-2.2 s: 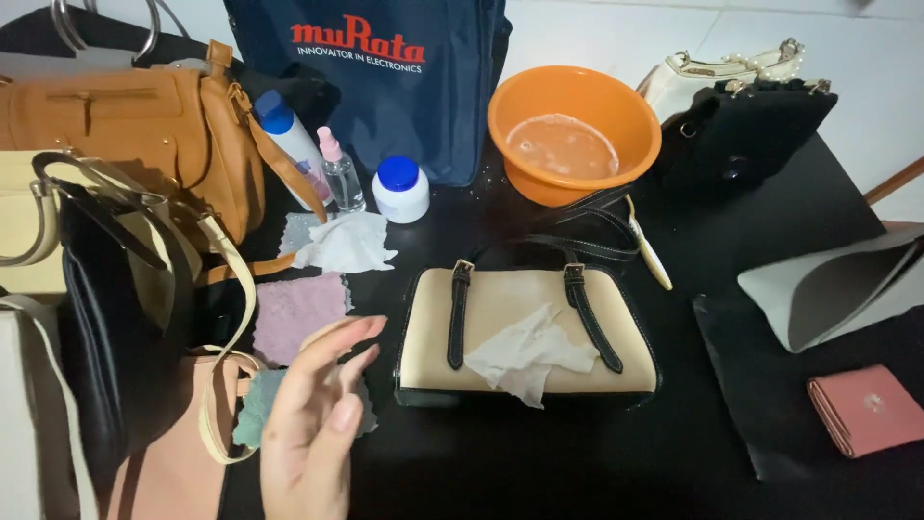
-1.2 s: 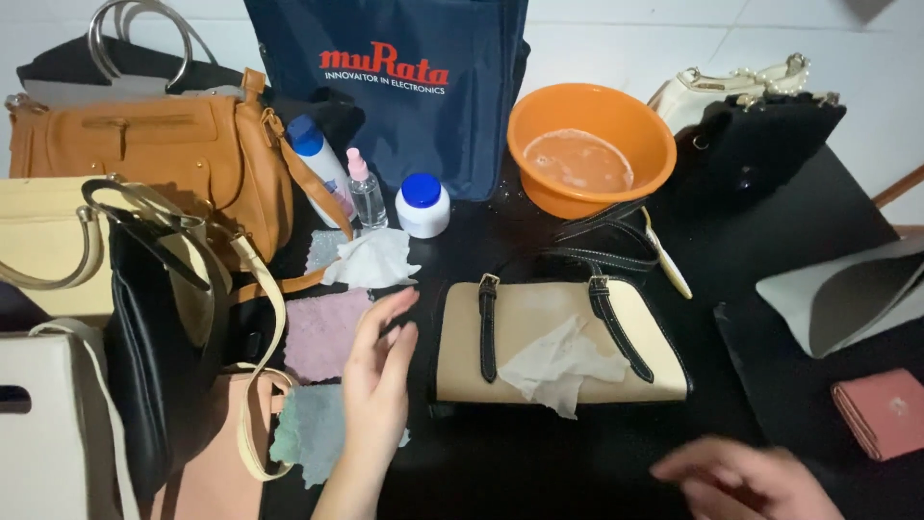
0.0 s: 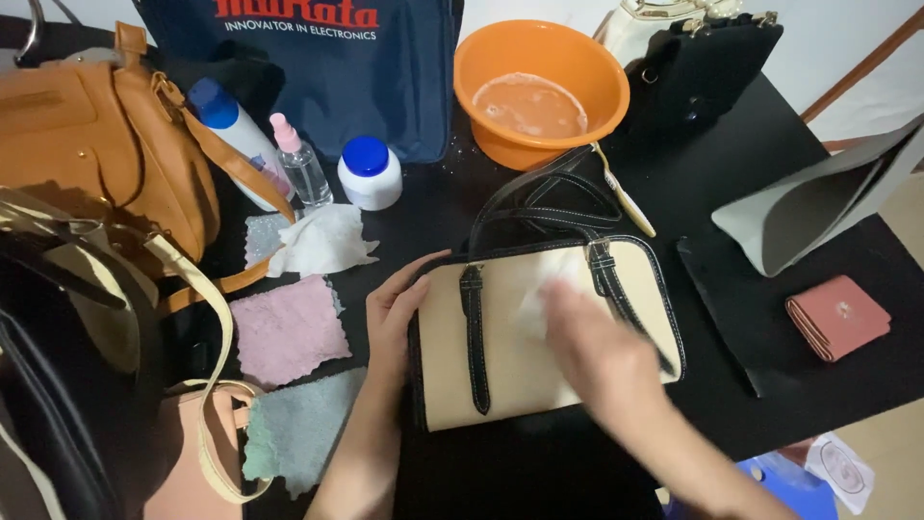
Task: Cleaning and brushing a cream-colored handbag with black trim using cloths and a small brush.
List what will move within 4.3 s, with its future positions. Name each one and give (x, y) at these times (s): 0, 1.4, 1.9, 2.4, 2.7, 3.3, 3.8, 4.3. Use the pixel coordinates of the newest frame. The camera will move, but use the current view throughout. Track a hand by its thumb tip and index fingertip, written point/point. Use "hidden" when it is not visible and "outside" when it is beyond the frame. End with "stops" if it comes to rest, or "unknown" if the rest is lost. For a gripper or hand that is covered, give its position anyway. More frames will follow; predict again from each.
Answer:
cream handbag with black trim: (537, 332) (546, 334) (547, 335) (550, 339) (547, 337) (554, 346) (552, 333) (550, 336)
white wet wipe: (549, 293) (447, 284) (536, 398) (530, 317) (522, 342) (625, 280) (558, 340) (531, 316)
left hand: (430, 281)/(448, 259) (418, 279)/(446, 264) (428, 287)/(448, 264) (433, 300)/(451, 267) stops
right hand: (553, 335)/(541, 303) (462, 331)/(435, 295) (604, 435)/(546, 414) (560, 380)/(526, 333) (536, 400)/(529, 353) (629, 318)/(639, 265) (555, 416)/(582, 353) (524, 393)/(537, 327)

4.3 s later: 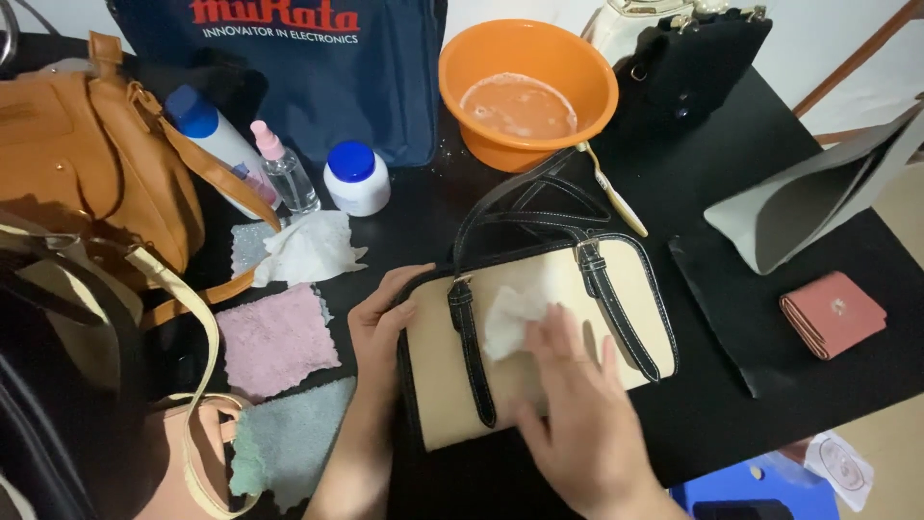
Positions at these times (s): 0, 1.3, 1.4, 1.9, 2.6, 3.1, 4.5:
white wet wipe: (517, 319) (533, 267) (528, 285) (628, 296) (533, 372) (451, 311) (730, 233)
left hand: (417, 305)/(433, 273) (420, 310)/(437, 277) (419, 311)/(438, 277) (417, 312)/(438, 279) (413, 303)/(433, 269) (409, 293)/(429, 270) (410, 287)/(434, 266)
right hand: (512, 397)/(524, 330) (545, 317)/(527, 273) (558, 332)/(528, 289) (634, 335)/(611, 297) (574, 439)/(532, 388) (432, 384)/(411, 337) (793, 205)/(774, 225)

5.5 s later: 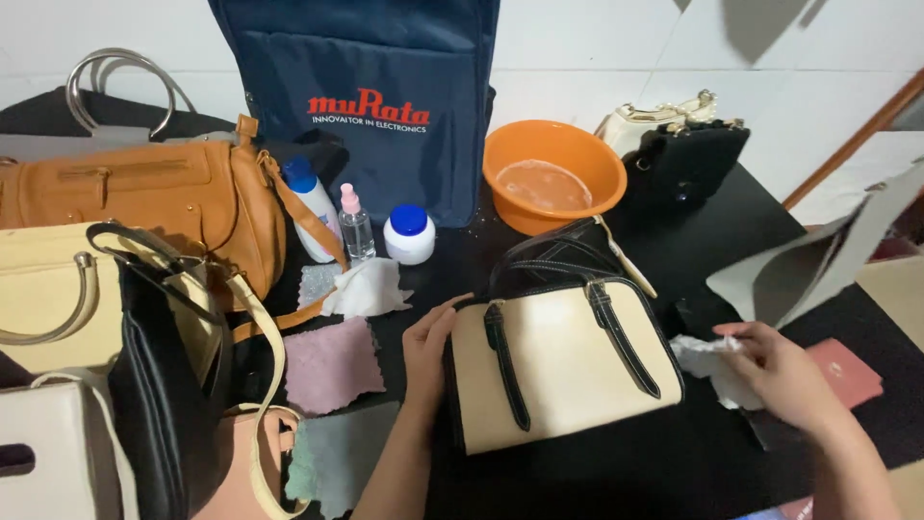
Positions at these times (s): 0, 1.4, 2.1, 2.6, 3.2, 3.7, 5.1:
white wet wipe: (718, 365) (612, 197) (604, 192) stops
grey-green cloth: (341, 455) (341, 455) (341, 455) (290, 483) (564, 324) (584, 347) (541, 435)
right hand: (726, 350)/(723, 335) (637, 176)/(636, 167) (377, 286)/(362, 270) (317, 452)/(311, 428) (563, 350)/(558, 287) (602, 372)/(557, 343) (581, 470)/(554, 440)

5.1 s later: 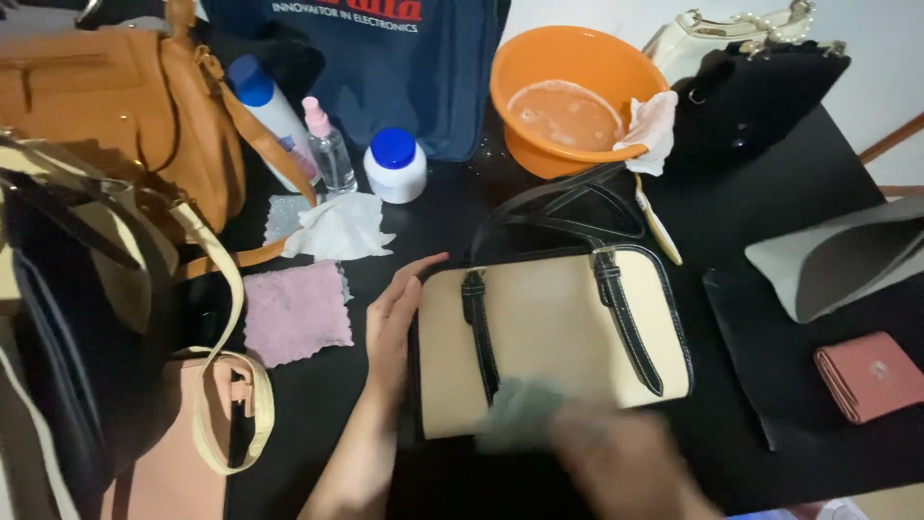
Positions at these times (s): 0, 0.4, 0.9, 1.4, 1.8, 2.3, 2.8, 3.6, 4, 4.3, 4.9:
grey-green cloth: (523, 415) (540, 318) (579, 361) (634, 294) (555, 390) (704, 287) (671, 342) (527, 284) (436, 335) (476, 454) (501, 389)
left hand: (418, 278)/(447, 261) (432, 310)/(443, 259) (429, 311)/(442, 259) (422, 313)/(441, 258) (425, 312)/(439, 258) (424, 310)/(440, 256) (424, 312)/(436, 258) (423, 299)/(436, 257) (406, 284)/(434, 261) (407, 278)/(438, 259) (428, 292)/(438, 258)
right hand: (560, 460)/(536, 422) (501, 376)/(514, 308) (564, 424)/(565, 349) (617, 335)/(609, 282) (554, 451)/(537, 379) (707, 294)/(742, 343) (633, 387)/(623, 336) (520, 333)/(514, 271) (420, 360)/(419, 300) (501, 469)/(467, 429) (503, 428)/(481, 366)

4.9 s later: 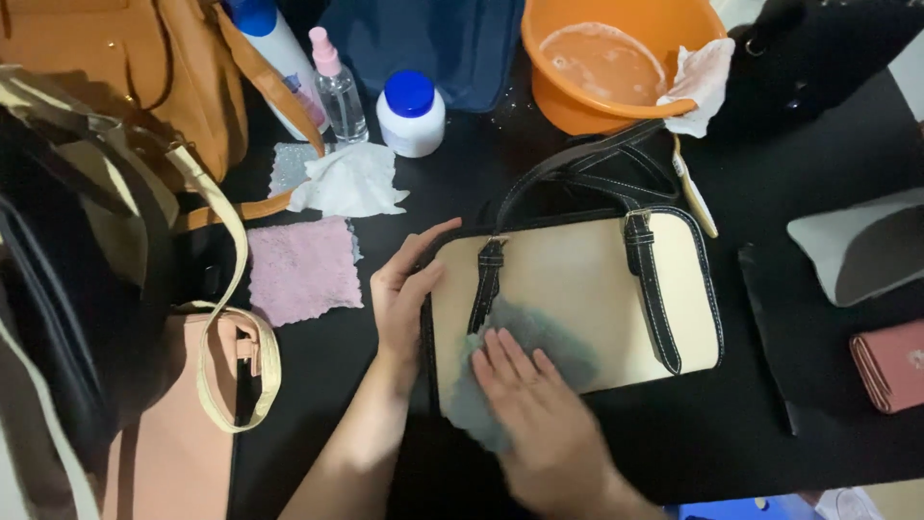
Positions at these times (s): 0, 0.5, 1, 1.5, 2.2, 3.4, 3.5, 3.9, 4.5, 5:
grey-green cloth: (517, 368) (595, 271) (545, 271) (638, 319) (623, 327) (577, 326) (537, 342) (694, 308) (569, 275) (534, 368)
left hand: (443, 262)/(455, 225) (439, 261)/(456, 226) (437, 261)/(452, 227) (442, 262)/(457, 229) (437, 258)/(452, 226) (436, 248)/(457, 222) (439, 247)/(460, 220) (442, 238)/(461, 212) (451, 236)/(470, 213) (444, 237)/(469, 217)
right hand: (516, 408)/(496, 343) (583, 341)/(561, 280) (546, 313)/(522, 244) (616, 379)/(600, 311) (604, 373)/(605, 311) (589, 360)/(567, 331) (575, 389)/(534, 331) (713, 315)/(695, 338) (548, 328)/(548, 259) (520, 422)/(502, 345)

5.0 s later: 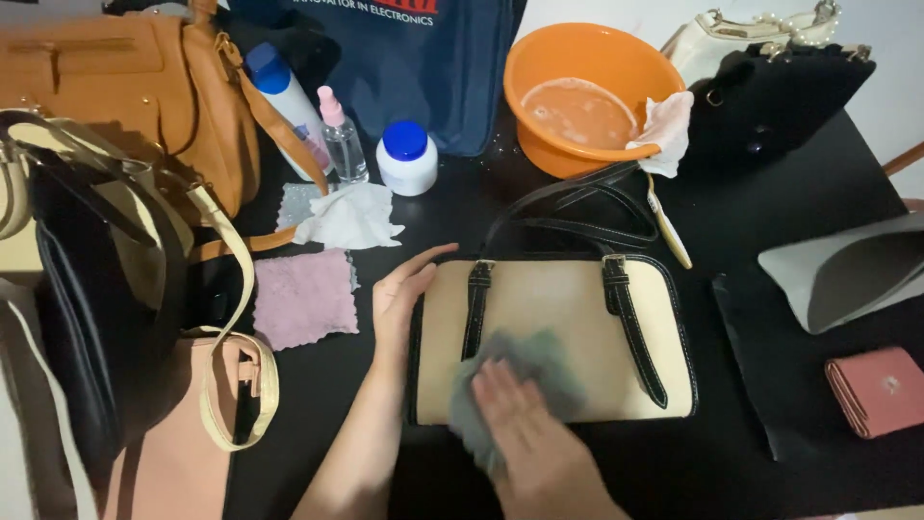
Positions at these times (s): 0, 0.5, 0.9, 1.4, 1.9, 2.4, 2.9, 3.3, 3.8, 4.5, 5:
grey-green cloth: (513, 390) (453, 307) (544, 415) (644, 345) (692, 430) (622, 370) (630, 374) (645, 364) (482, 452) (444, 433) (469, 487)
left hand: (431, 269)/(454, 251) (422, 263)/(445, 268) (426, 263)/(456, 254) (423, 267)/(451, 253) (425, 264)/(455, 252) (515, 349)/(523, 279) (581, 444)/(582, 373) (448, 369)/(461, 324) (418, 430)/(439, 380) (382, 425)/(392, 368) (434, 422)/(436, 448)
right hand: (501, 443)/(482, 367) (445, 362)/(431, 303) (585, 479)/(538, 423) (641, 396)/(635, 325) (713, 406)/(699, 407) (668, 328)/(648, 312) (684, 337)/(662, 311) (691, 339)/(683, 322) (512, 352)/(496, 336) (475, 436)/(484, 340) outside/(480, 511)

